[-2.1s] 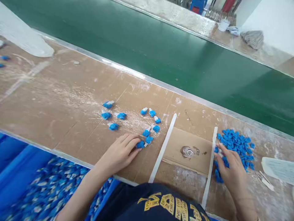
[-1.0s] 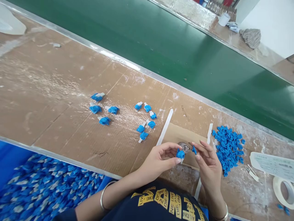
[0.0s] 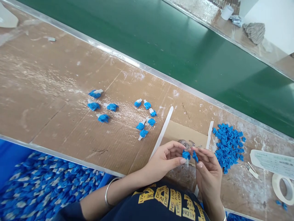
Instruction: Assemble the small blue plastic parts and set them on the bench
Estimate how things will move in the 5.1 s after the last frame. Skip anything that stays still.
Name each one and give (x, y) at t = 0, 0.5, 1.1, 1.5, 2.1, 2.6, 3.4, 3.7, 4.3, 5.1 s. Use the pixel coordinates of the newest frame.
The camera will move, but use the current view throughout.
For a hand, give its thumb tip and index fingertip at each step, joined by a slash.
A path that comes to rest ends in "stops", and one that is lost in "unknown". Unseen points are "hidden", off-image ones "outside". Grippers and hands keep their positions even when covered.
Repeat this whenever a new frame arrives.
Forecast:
blue and white plastic part: (186, 155) (185, 157) (133, 127) (115, 113) (99, 113) stops
blue and white plastic part: (140, 126) (140, 126) (140, 126) (140, 126) (137, 126) (134, 125) (188, 157) (188, 157) (175, 146) (106, 104)
blue and white plastic part: (138, 103) (138, 103) (138, 103) (138, 103) (138, 103) (138, 103) (138, 103) (138, 103) (138, 103) (133, 112)
small blue plastic clip: (195, 157) (187, 158) hidden hidden hidden hidden hidden hidden hidden hidden
small blue plastic clip: hidden hidden hidden (214, 130) (212, 136) (192, 148) (199, 158) (194, 159) hidden hidden
left hand: (189, 162)/(185, 152) (190, 160)/(184, 153) (135, 128)/(134, 122) (127, 117)/(128, 111) (137, 128)/(143, 128) (140, 125)/(136, 123) (193, 167)/(188, 147) (193, 168)/(188, 150) (175, 151)/(174, 142) (133, 108)/(143, 105)
right hand: (197, 161)/(200, 151) (187, 169)/(189, 159) (224, 143)/(220, 138) (214, 130)/(210, 127) (213, 136)/(211, 133) (192, 153)/(193, 143) (204, 162)/(204, 150) (197, 164)/(199, 152) (209, 147)/(209, 137) (215, 146)/(212, 142)

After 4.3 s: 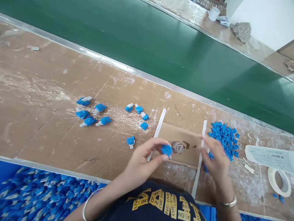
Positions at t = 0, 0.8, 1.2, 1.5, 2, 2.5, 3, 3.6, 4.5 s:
blue and white plastic part: (167, 150) (95, 111) stops
blue and white plastic part: (129, 108) (125, 118) (123, 123) (124, 131) (147, 154) (176, 163) (175, 162) (114, 122) (105, 116)
small blue plastic clip: hidden (209, 140) (209, 142) (185, 153) (188, 161) (184, 164) (177, 162) hidden hidden
left hand: (166, 154)/(166, 146) (123, 114)/(135, 110) (125, 125)/(124, 124) (123, 134)/(129, 128) (150, 161)/(149, 156) (181, 177)/(177, 167) (184, 170)/(178, 168) (118, 126)/(114, 120) (136, 143)/(135, 134)
right hand: (201, 148)/(201, 137) (209, 145)/(206, 141) (208, 143)/(207, 140) (187, 156)/(185, 147) (190, 166)/(194, 152) (187, 173)/(189, 161) (181, 178)/(177, 161) (207, 157)/(202, 154) (207, 152)/(200, 147)

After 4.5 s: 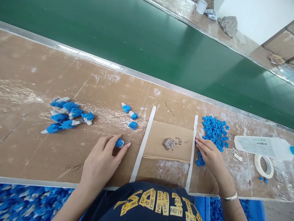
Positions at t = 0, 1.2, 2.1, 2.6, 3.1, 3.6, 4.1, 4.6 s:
blue and white plastic part: (119, 143) (165, 158) (164, 162) (119, 147) (79, 133) stops
blue and white plastic part: (133, 125) (133, 125) (133, 125) (133, 125) (130, 131) (135, 134) (157, 150) (164, 154)
small blue plastic clip: hidden (179, 155) (167, 161) hidden hidden hidden hidden hidden
small blue plastic clip: hidden hidden hidden hidden (198, 142) (197, 143) (172, 145) (174, 155)
left hand: (125, 144)/(123, 135) (168, 166)/(166, 155) (168, 169)/(165, 161) (112, 133)/(113, 126) (133, 131)/(132, 130) (136, 135)/(138, 131) (158, 154)/(160, 146) (168, 159)/(168, 151)
right hand: (200, 146)/(193, 142) (181, 160)/(183, 148) (173, 179)/(167, 161) (200, 152)/(197, 145) (203, 144)/(200, 139) (198, 146)/(194, 139) (175, 149)/(170, 140) (175, 160)/(177, 148)

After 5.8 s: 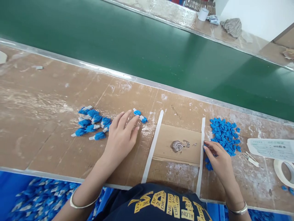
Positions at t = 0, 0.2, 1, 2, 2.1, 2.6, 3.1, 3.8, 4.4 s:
blue and white plastic part: (143, 119) (144, 121) (158, 148) (176, 157) (177, 157) (154, 143) (114, 116) stops
blue and white plastic part: (137, 112) (137, 112) (137, 112) (137, 112) (137, 112) (137, 112) (137, 113) (146, 132) (170, 152)
small blue plastic clip: (205, 144) (206, 146) (186, 149) (182, 160) (181, 160) hidden hidden hidden hidden
small blue plastic clip: hidden hidden hidden hidden hidden hidden hidden (199, 149) (185, 154)
left hand: (136, 127)/(140, 118) (140, 123)/(146, 118) (159, 150)/(162, 144) (180, 163)/(176, 155) (180, 162)/(175, 156) (154, 144)/(156, 142) (136, 121)/(138, 112) (151, 134)/(150, 135) (172, 151)/(177, 152)
right hand: (206, 146)/(203, 144) (208, 146)/(204, 145) (188, 153)/(185, 144) (183, 164)/(183, 158) (182, 166)/(181, 159) (206, 153)/(201, 145) (210, 155)/(205, 145) (199, 153)/(198, 144) (188, 159)/(190, 146)

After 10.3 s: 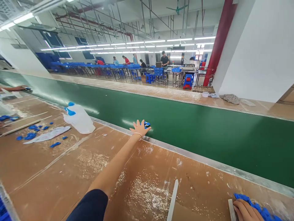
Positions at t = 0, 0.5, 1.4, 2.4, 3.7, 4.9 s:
bunch of blue and white plastic parts: (146, 125) (150, 127) (147, 208) (143, 218) stops
blue and white plastic part: hidden hidden hidden outside outside (132, 191)
left hand: (152, 126)/(146, 120) (152, 129)/(150, 126) (161, 209)/(161, 199) outside outside (137, 192)/(136, 188)

